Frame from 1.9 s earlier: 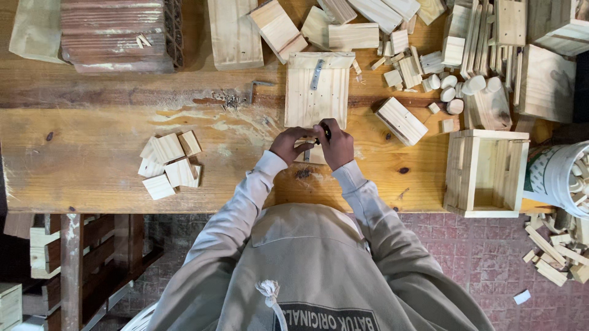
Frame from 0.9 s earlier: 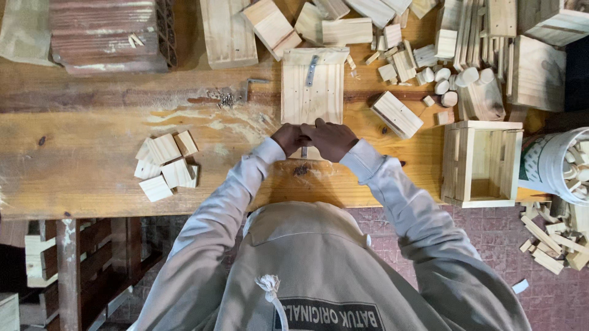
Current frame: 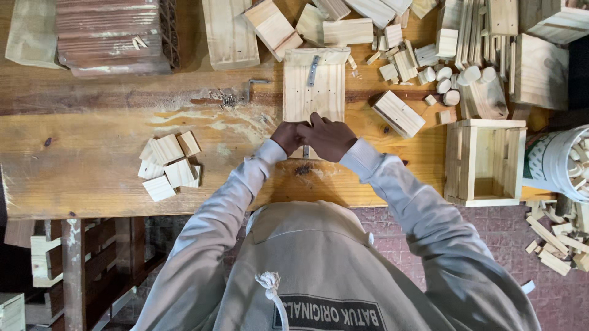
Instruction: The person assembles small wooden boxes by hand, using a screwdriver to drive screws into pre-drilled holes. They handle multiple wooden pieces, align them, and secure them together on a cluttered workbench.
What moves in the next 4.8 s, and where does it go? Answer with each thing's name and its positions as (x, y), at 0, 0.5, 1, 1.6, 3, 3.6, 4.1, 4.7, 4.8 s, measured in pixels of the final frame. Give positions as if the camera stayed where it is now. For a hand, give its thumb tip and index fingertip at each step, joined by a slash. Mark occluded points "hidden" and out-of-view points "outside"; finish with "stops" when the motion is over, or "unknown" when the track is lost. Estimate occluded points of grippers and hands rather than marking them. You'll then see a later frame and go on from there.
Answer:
left hand: (308, 143)/(309, 136) (312, 143)/(310, 132) (308, 141)/(303, 135) (307, 142)/(308, 139) (307, 138)/(305, 135) (314, 146)/(306, 143) (317, 151)/(307, 146) (312, 149)/(305, 148) (312, 152)/(305, 149)
right hand: (312, 144)/(304, 133) (311, 134)/(307, 126) (301, 131)/(314, 127) (296, 144)/(303, 128) (303, 137)/(312, 126) (309, 140)/(315, 136) (311, 142)/(317, 139) stops

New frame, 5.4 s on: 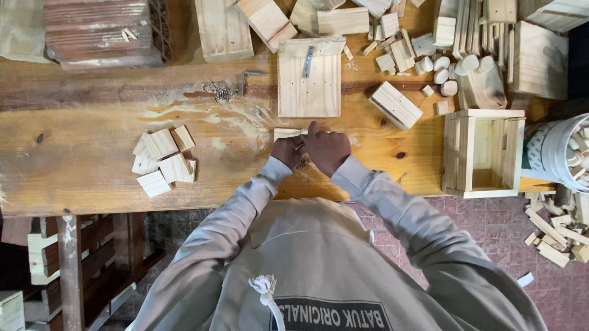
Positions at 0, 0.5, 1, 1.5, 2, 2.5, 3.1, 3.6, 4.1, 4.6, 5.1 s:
right hand: (304, 140)/(318, 131) (313, 150)/(302, 143) (299, 142)/(312, 130) (317, 153)/(309, 146) (301, 141)/(309, 137) (310, 147)/(305, 134) (305, 155)/(292, 141) (301, 136)/(310, 132) (304, 150)/(295, 144) (303, 139)/(308, 134) (293, 143)/(305, 134)

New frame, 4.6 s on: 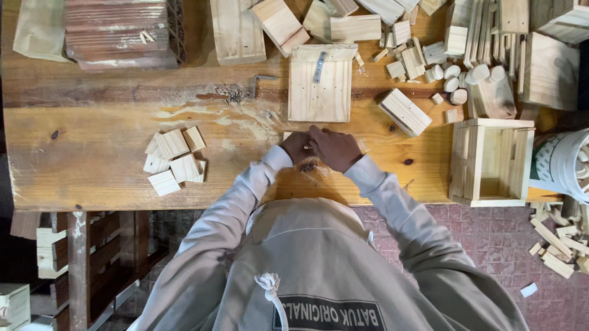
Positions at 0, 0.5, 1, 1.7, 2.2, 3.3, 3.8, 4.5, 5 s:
left hand: (321, 151)/(316, 142) (315, 144)/(315, 143) (310, 152)/(311, 156) (319, 149)/(319, 144) stops
right hand: (313, 141)/(318, 136) (303, 145)/(315, 136) (311, 151)/(307, 146) (316, 140)/(319, 138) (315, 153)/(315, 149) (312, 150)/(317, 138) (320, 152)/(320, 148) (322, 157)/(318, 151) (320, 151)/(320, 148)

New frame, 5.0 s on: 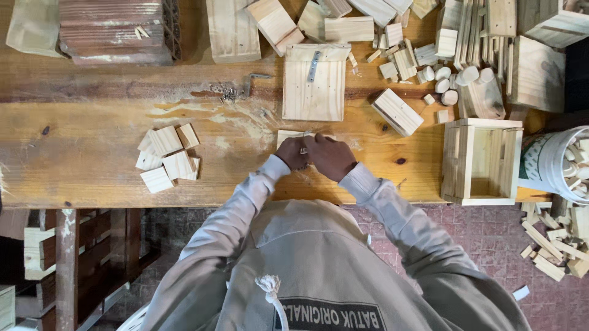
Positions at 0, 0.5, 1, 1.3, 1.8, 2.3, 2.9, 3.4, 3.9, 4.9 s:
right hand: (313, 148)/(313, 145) (312, 144)/(322, 137) (325, 156)/(314, 145) (306, 145)/(320, 141) (307, 153)/(314, 141) (317, 151)/(312, 143) (309, 149)/(309, 142) (305, 152)/(302, 143) (303, 149)/(307, 137) (322, 139)/(324, 136)

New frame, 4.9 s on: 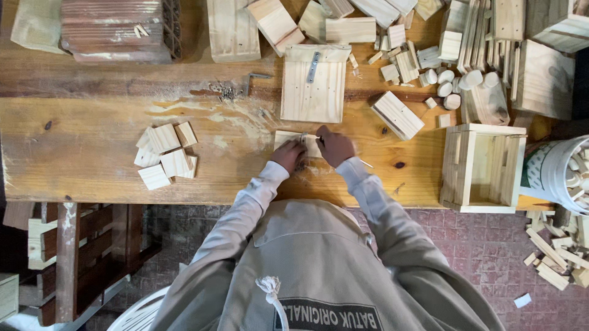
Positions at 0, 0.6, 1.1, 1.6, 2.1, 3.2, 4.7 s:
black and yellow screwdriver: (337, 150) (335, 154) (333, 155) (334, 154) (334, 155) (295, 120) (301, 126)
small metal bracket: (302, 141) (307, 142) (307, 143) (307, 143) (304, 143) (276, 128) (261, 77)
left hand: (303, 155)/(305, 150) (305, 144)/(298, 147) (300, 146)/(300, 138) (299, 143)/(298, 139) (244, 105)/(238, 105) (276, 131)/(275, 127) (260, 80)/(251, 70)
right hand: (319, 141)/(322, 138) (315, 149)/(317, 140) (314, 147)/(316, 142) (316, 148)/(316, 140) (313, 149)/(316, 142) (290, 119)/(288, 118) (296, 124)/(295, 122)

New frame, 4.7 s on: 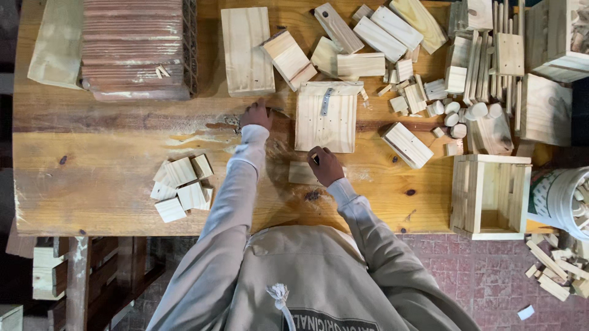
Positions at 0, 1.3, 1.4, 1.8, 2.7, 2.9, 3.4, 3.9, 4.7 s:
black and yellow screwdriver: (316, 159) (392, 185) (405, 184) (392, 176) (365, 158) (365, 153) (335, 171) (348, 177) (340, 178)
drilled wooden slat: (316, 174) (348, 163) (363, 154) (397, 139) (408, 145) stops
wooden slat with metal bracket: (331, 88) (331, 88) (331, 88) (331, 88) (327, 94) (332, 126) (313, 184) (319, 188) (316, 180)
left hand: (273, 112)/(264, 102) (324, 164)/(319, 158) (335, 164)/(332, 157) (351, 162)/(350, 159) (311, 99)/(311, 92) (314, 122)/(319, 115) (318, 163)/(310, 156) (318, 169)/(316, 166) (311, 183)/(311, 179)
right hand: (311, 157)/(310, 156) (350, 180)/(360, 156) (364, 172)/(378, 149) (394, 156)/(412, 139) (357, 159)/(362, 146) (355, 152)/(362, 137) (325, 175)/(328, 172) (348, 158)/(348, 173) (337, 165)/(344, 173)

